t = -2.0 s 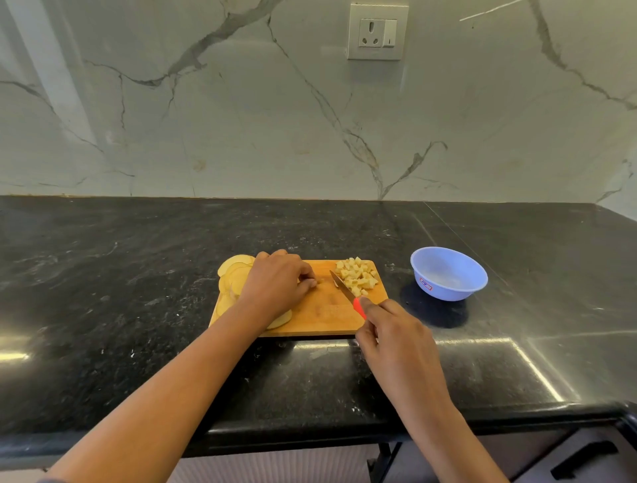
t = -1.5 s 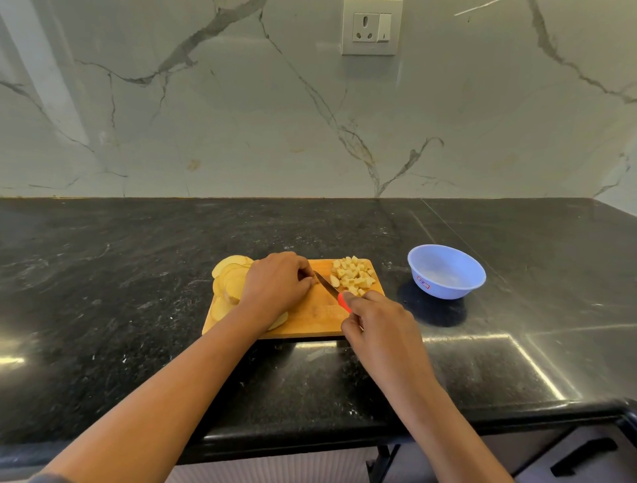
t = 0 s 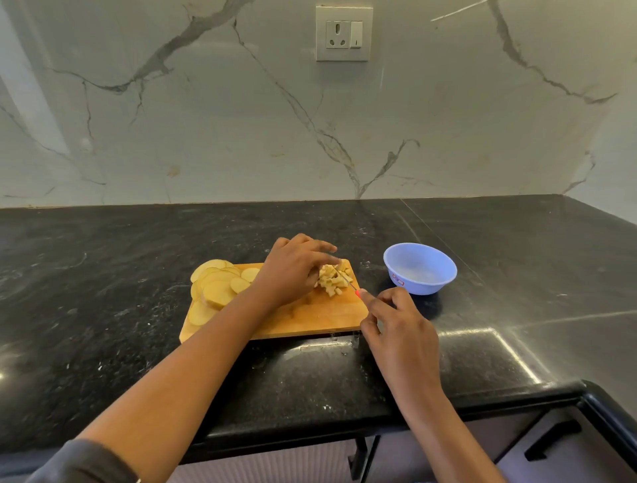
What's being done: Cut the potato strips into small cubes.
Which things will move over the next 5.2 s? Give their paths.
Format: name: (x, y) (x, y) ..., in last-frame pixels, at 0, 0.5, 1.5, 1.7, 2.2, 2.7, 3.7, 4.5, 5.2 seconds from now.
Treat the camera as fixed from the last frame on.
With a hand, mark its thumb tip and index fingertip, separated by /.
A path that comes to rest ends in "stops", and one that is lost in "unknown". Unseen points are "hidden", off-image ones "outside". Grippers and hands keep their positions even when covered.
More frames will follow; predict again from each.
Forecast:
small knife with red handle: (356, 291) (359, 292) (344, 289) (338, 293) (326, 290) (316, 286) (310, 296) (354, 283) (308, 248)
small bunch of potato strips: hidden hidden (295, 277) (294, 277) (298, 276) (295, 276) (298, 279) (322, 271) hidden
left hand: (325, 263)/(344, 255) (306, 254)/(319, 240) (297, 277)/(301, 268) (298, 275)/(297, 269) (299, 273)/(297, 272) (298, 274)/(294, 274) (297, 272)/(293, 273) (323, 264)/(324, 262) (256, 288)/(260, 279)
right hand: (366, 329)/(361, 297) (369, 325)/(364, 294) (355, 310)/(346, 285) (349, 306)/(341, 283) (336, 296)/(331, 274) (317, 288)/(310, 271) (315, 302)/(310, 274) (365, 301)/(358, 277) (322, 267)/(317, 247)

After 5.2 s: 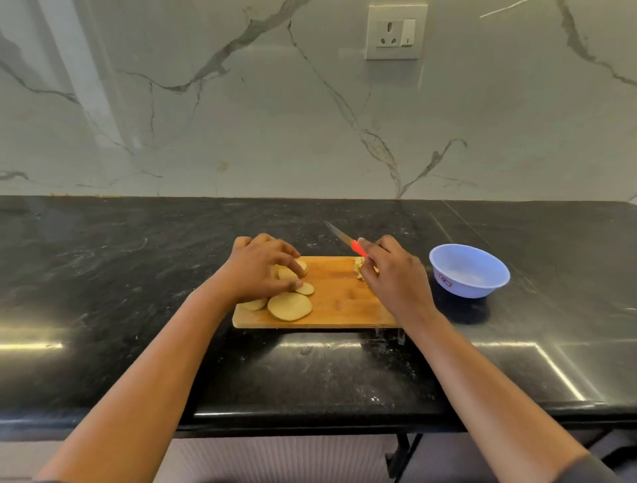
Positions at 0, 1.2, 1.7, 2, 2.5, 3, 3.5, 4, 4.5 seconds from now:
small knife with red handle: (353, 244) (358, 263) (357, 276) (355, 278) (350, 282) (352, 281) (345, 280) (359, 287) (341, 282)
small round potato slice: (305, 289) (329, 274) (331, 272) (330, 273) (331, 274) (332, 274) (329, 274) stops
left hand: (303, 280)/(306, 272) (321, 269)/(328, 255) (334, 270)/(329, 262) (328, 277)/(329, 270) stops
right hand: (367, 263)/(362, 243) (369, 266)/(363, 248) (367, 278)/(360, 260) (366, 281)/(358, 264) (357, 284)/(347, 265) (357, 283)/(351, 262) (353, 282)/(343, 267) (367, 293)/(357, 275) (350, 284)/(344, 281)

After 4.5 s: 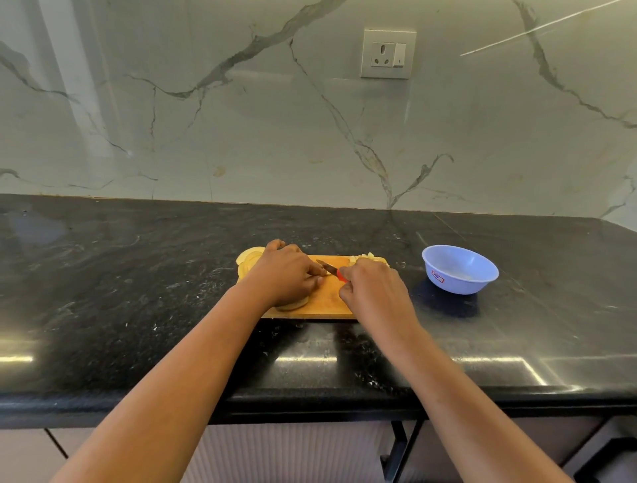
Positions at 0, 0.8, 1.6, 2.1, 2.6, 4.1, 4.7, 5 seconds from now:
small knife with red handle: (338, 274) (372, 273) (371, 278) (368, 284) (369, 283) (352, 284) (361, 290) (374, 275)
small round potato slice: (324, 273) (327, 269) (335, 273) (338, 272) (337, 272) (329, 271) (343, 271) (346, 269)
left hand: (323, 274)/(327, 269) (317, 261)/(335, 232) (339, 273)/(329, 262) (338, 268)/(335, 256) (339, 268)/(330, 257) (330, 266)/(325, 263) (332, 265)/(325, 264) (341, 263)/(334, 260)
right hand: (348, 274)/(341, 273) (379, 285)/(373, 261) (378, 286)/(372, 262) (374, 290)/(367, 268) (376, 289)/(367, 266) (356, 288)/(350, 264) (370, 305)/(360, 282) (384, 291)/(377, 267)

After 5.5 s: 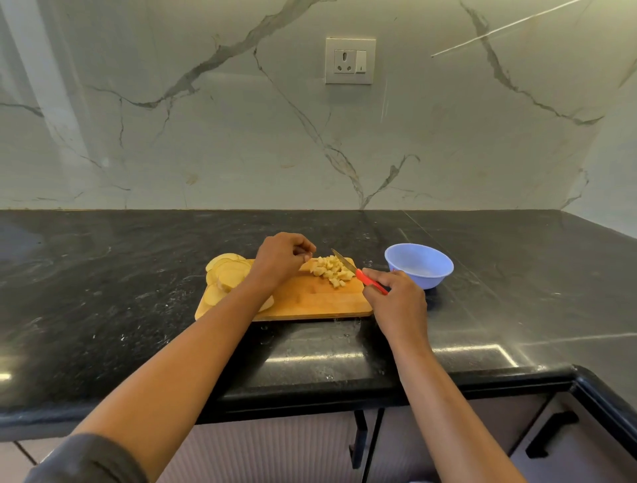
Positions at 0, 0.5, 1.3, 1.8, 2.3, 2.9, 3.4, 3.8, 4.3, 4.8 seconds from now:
small knife with red handle: (357, 273) (357, 273) (332, 274) (335, 273) (335, 272) (343, 271) (338, 271) stops
thick round potato slice: hidden hidden (264, 269) (261, 260) (247, 255) (290, 281) (290, 284) (290, 284) (290, 284) (293, 278)
left hand: (308, 256)/(313, 247) (316, 253)/(314, 248) (270, 268)/(263, 256) (269, 265)/(267, 249) (254, 245)/(258, 240) (287, 265)/(299, 258) (256, 248)/(262, 245) (260, 245)/(265, 245) (277, 258)/(281, 244) (284, 277)/(302, 270)
right hand: (368, 285)/(364, 265) (367, 285)/(364, 264) (340, 283)/(336, 261) (343, 282)/(340, 261) (344, 282)/(342, 260) (351, 281)/(352, 260) (347, 280)/(346, 260) stops

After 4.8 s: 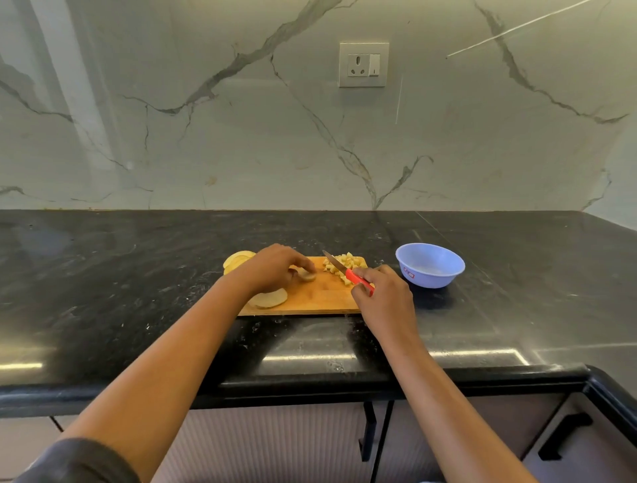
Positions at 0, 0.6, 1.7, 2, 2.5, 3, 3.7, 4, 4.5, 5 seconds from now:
small knife with red handle: (347, 273) (339, 278) (342, 287) (352, 276) (329, 273) (335, 288) (324, 275) (319, 280) (335, 281) (321, 279)
left hand: (297, 274)/(315, 268) (312, 271)/(312, 261) (310, 280)/(316, 272) (307, 278)/(316, 271) (304, 278)/(312, 272) stops
right hand: (356, 279)/(354, 261) (349, 283)/(342, 264) (349, 296)/(341, 283) (365, 284)/(351, 269) (336, 277)/(329, 262) (343, 298)/(334, 280) (331, 282)/(322, 271) (330, 291)/(324, 288) (343, 287)/(334, 266) (328, 283)/(318, 269)

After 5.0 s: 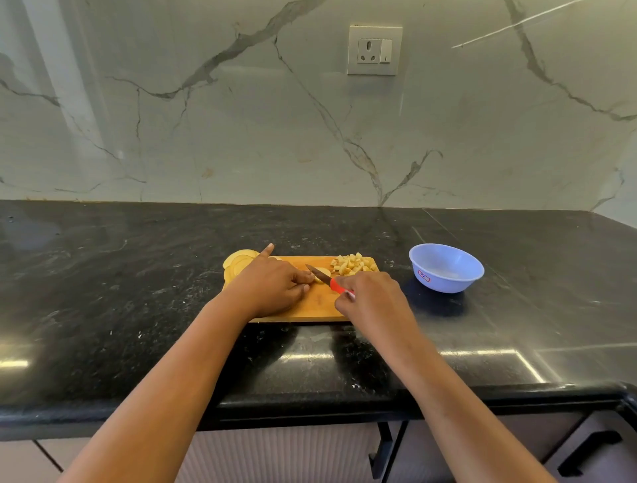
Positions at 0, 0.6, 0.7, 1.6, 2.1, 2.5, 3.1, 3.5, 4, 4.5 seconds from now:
small knife with red handle: (331, 283) (343, 301) (355, 306) (380, 278) (372, 283) (364, 289) (359, 292) (353, 292) (336, 287) (341, 286)
left hand: (308, 280)/(317, 275) (309, 278)/(318, 275) (310, 277)/(316, 273) (313, 280)/(331, 269) (320, 280)/(319, 268) (329, 279)/(315, 261) (324, 275)/(318, 264) (323, 276)/(318, 269) (323, 274)/(320, 271) (318, 274)/(309, 265)
right hand: (340, 288)/(328, 272) (351, 309)/(339, 287) (364, 316)/(350, 292) (392, 292)/(389, 270) (385, 296)/(379, 275) (376, 298)/(370, 273) (368, 300)/(360, 277) (363, 299)/(356, 279) (344, 292)/(338, 291) (349, 289)/(339, 283)

